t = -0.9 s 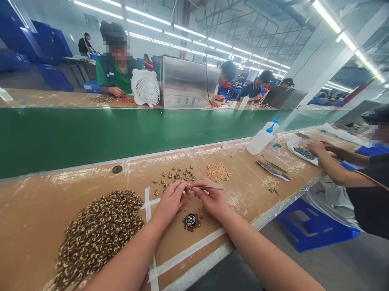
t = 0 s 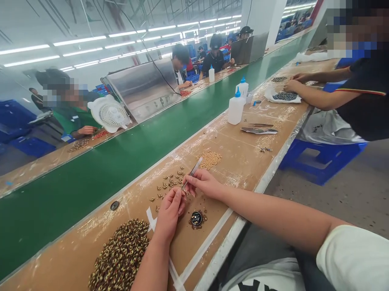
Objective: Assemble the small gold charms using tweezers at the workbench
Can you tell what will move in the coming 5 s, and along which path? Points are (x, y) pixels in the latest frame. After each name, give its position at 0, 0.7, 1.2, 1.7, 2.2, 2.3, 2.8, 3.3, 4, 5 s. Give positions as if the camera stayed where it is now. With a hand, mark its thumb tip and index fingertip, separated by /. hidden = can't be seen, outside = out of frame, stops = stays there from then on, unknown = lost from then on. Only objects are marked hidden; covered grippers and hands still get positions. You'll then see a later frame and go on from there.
metal tweezers: (193, 172) (196, 171) (199, 196) (201, 202) (202, 187) (203, 182) (206, 178) (204, 179) (203, 180) (205, 175)
small gold and brown charm: (182, 191) (176, 190) (186, 191) (184, 195) (186, 193) (187, 194) (191, 194) (196, 195) stops
left hand: (182, 188)/(184, 198) (177, 185)/(180, 191) (184, 192)/(187, 185) (182, 195)/(183, 193) (184, 194)/(185, 192) (186, 194)/(186, 192) (193, 197)/(189, 193) (197, 201)/(192, 194) (195, 199)/(190, 197) (194, 197)/(186, 195)
right hand: (186, 178)/(184, 184) (189, 176)/(189, 183) (192, 207)/(203, 215) (195, 212)/(203, 217) (197, 191)/(203, 197) (199, 184)/(204, 188) (199, 180)/(202, 185) (197, 182)/(200, 187) (195, 184)/(199, 189) (199, 176)/(199, 182)

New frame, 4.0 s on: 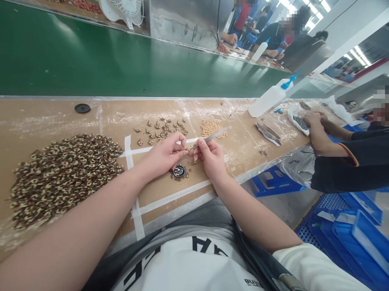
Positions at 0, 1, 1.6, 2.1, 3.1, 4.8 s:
metal tweezers: (208, 139) (213, 136) (210, 134) (207, 137) (201, 139) (198, 131)
left hand: (186, 153)/(182, 148) (189, 150)/(180, 144) (143, 116)/(138, 115) (118, 136)/(114, 137) (108, 144)/(108, 152) unknown
right hand: (200, 137)/(195, 146) (210, 132)/(200, 139) (203, 132)/(191, 141) (200, 134)/(193, 148) (196, 136)/(183, 141) (181, 130)/(185, 143)

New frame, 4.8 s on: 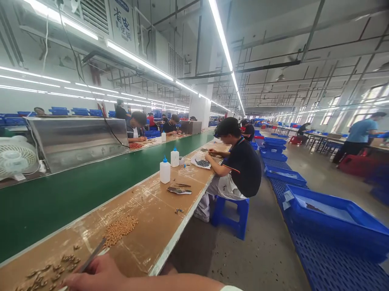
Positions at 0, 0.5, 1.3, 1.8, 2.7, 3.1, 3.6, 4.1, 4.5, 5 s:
metal tweezers: (89, 260) (97, 265) (58, 286) (61, 279) (134, 197) (133, 202) (86, 238) (67, 259) (72, 250) (68, 251)
right hand: (54, 284)/outside (60, 290)/(74, 290) outside (30, 289)/(50, 287) (128, 198)/(132, 203) (125, 203)/(131, 208) (68, 244)/(75, 254) (40, 281)/(47, 286) (49, 267)/(49, 274) (60, 257)/(52, 268)

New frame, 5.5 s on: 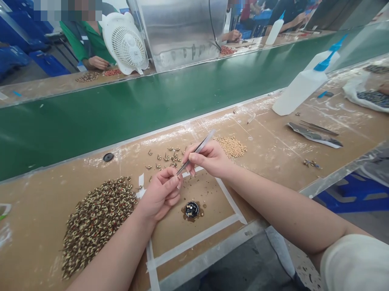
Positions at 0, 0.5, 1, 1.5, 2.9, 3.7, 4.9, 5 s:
metal tweezers: (196, 152) (196, 153) (194, 170) (191, 190) (189, 187) (194, 148) stops
small gold and brown charm: (179, 175) (179, 178) (166, 167) (180, 165) (176, 165) (183, 168) stops
left hand: (180, 176)/(176, 183) (180, 177)/(175, 185) (170, 165)/(161, 179) (179, 168)/(182, 160) (177, 166)/(176, 166) (183, 171)/(180, 165) (181, 169)/(175, 165) (181, 169)/(174, 164)
right hand: (187, 159)/(184, 162) (187, 160)/(183, 164) (187, 188)/(191, 191) (188, 211)/(191, 210) (186, 208)/(194, 205) (184, 149)/(187, 157) (179, 151)/(184, 159) (180, 151)/(184, 158)

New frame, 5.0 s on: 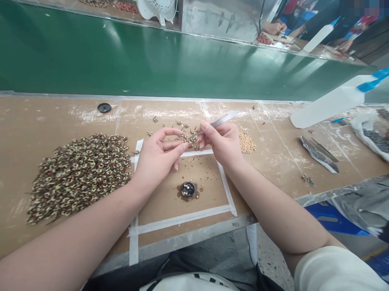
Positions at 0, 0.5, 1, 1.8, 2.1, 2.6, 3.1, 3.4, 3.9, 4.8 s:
metal tweezers: (213, 125) (213, 125) (218, 125) (216, 126) (219, 121) (236, 112) (230, 112) (220, 134) (217, 130) (222, 125)
small gold and brown charm: (188, 142) (189, 142) (189, 142) (185, 138) (187, 136) (184, 136) (182, 140) (189, 141) (184, 136) (190, 147)
left hand: (189, 144)/(182, 137) (190, 144)/(180, 137) (190, 144)/(178, 135) (186, 138)/(173, 135) (189, 137)/(183, 135) (183, 136)/(179, 136) (179, 140)/(185, 142) (186, 139)/(188, 150) (186, 134)/(185, 142) (193, 146)/(187, 156)
right hand: (200, 122)/(196, 134) (201, 122)/(198, 134) (201, 122)/(199, 136) (199, 124)/(198, 137) (205, 117)/(199, 127) (229, 109)/(233, 124) (221, 111)/(220, 125) (206, 137)/(199, 141) (197, 135)/(194, 131) (221, 121)/(209, 129)

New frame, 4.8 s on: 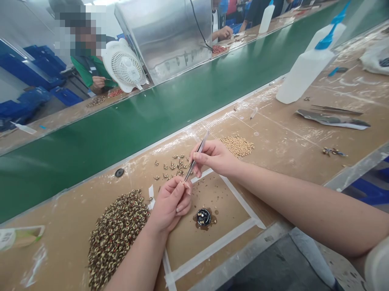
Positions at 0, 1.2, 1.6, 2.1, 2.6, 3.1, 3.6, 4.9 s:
metal tweezers: (196, 157) (209, 178) (208, 178) (208, 174) (206, 173) (204, 160) (202, 148) (205, 197)
small gold and brown charm: (184, 183) (183, 177) (183, 177) (183, 176) (182, 176) (182, 175) (187, 172) (189, 177)
left hand: (184, 182)/(186, 191) (181, 176)/(188, 178) (181, 176)/(188, 177) (181, 175)/(187, 178) (180, 175)/(186, 178) (181, 175)/(187, 176) (185, 175)/(186, 168) (191, 179)/(190, 177)
right hand: (191, 158)/(191, 162) (191, 188)/(189, 184) (191, 187)/(189, 183) (189, 183)/(189, 180) (189, 183)/(188, 181) (187, 169)/(190, 173) (192, 147)/(198, 155) (194, 203)/(206, 207)

